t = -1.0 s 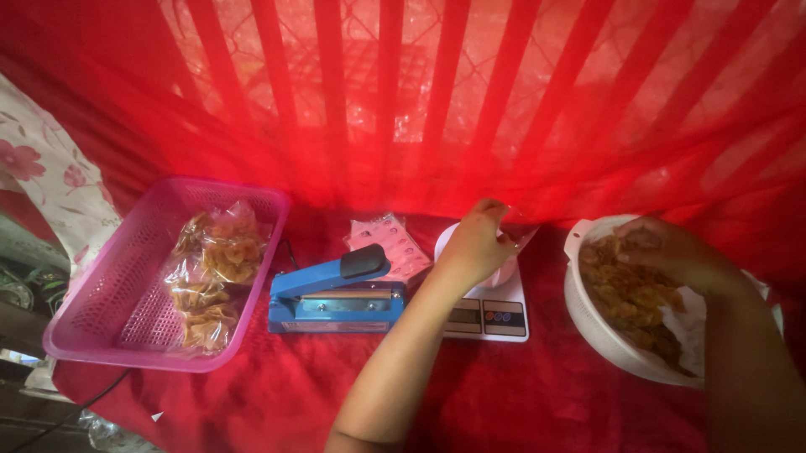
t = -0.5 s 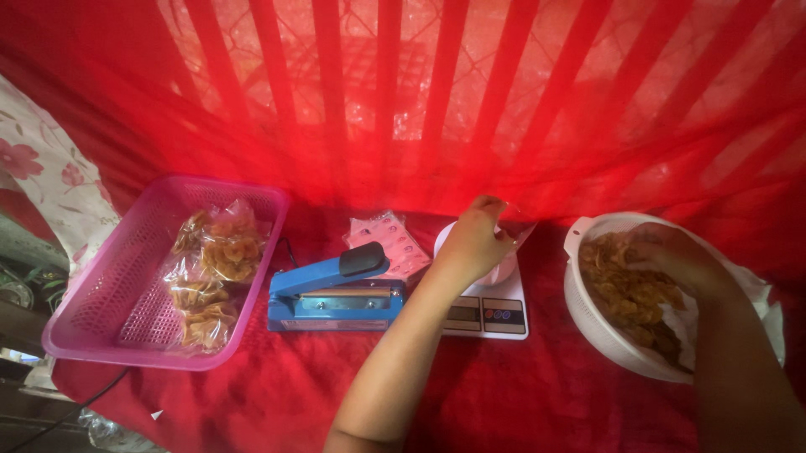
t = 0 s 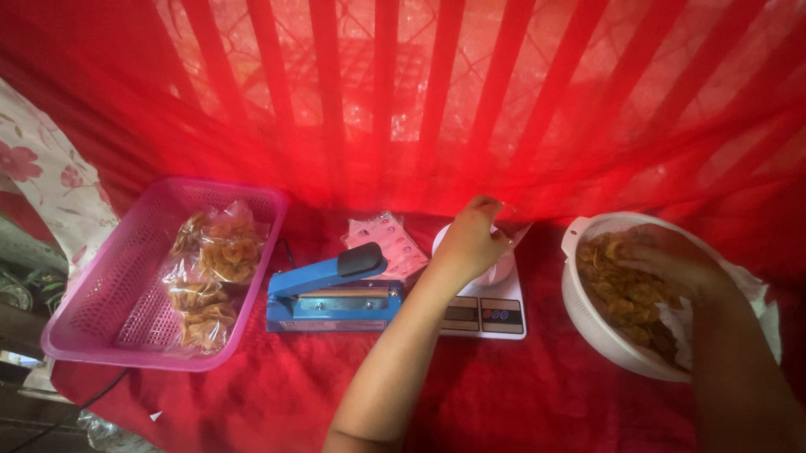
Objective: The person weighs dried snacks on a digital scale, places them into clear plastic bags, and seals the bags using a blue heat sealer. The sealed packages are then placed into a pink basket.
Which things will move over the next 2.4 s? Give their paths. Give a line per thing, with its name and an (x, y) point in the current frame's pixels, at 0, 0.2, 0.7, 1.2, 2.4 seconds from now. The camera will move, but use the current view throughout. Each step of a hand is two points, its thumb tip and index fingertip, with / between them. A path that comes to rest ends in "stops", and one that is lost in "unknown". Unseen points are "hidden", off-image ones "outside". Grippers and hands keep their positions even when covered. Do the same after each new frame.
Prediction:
handful of dried snack chips: (615, 253) (607, 256) (600, 262) (599, 263) (623, 248)
right hand: (618, 252)/(620, 248) (615, 251)/(612, 248) (604, 264)/(602, 257) (598, 272)/(584, 253) (632, 251)/(621, 241)

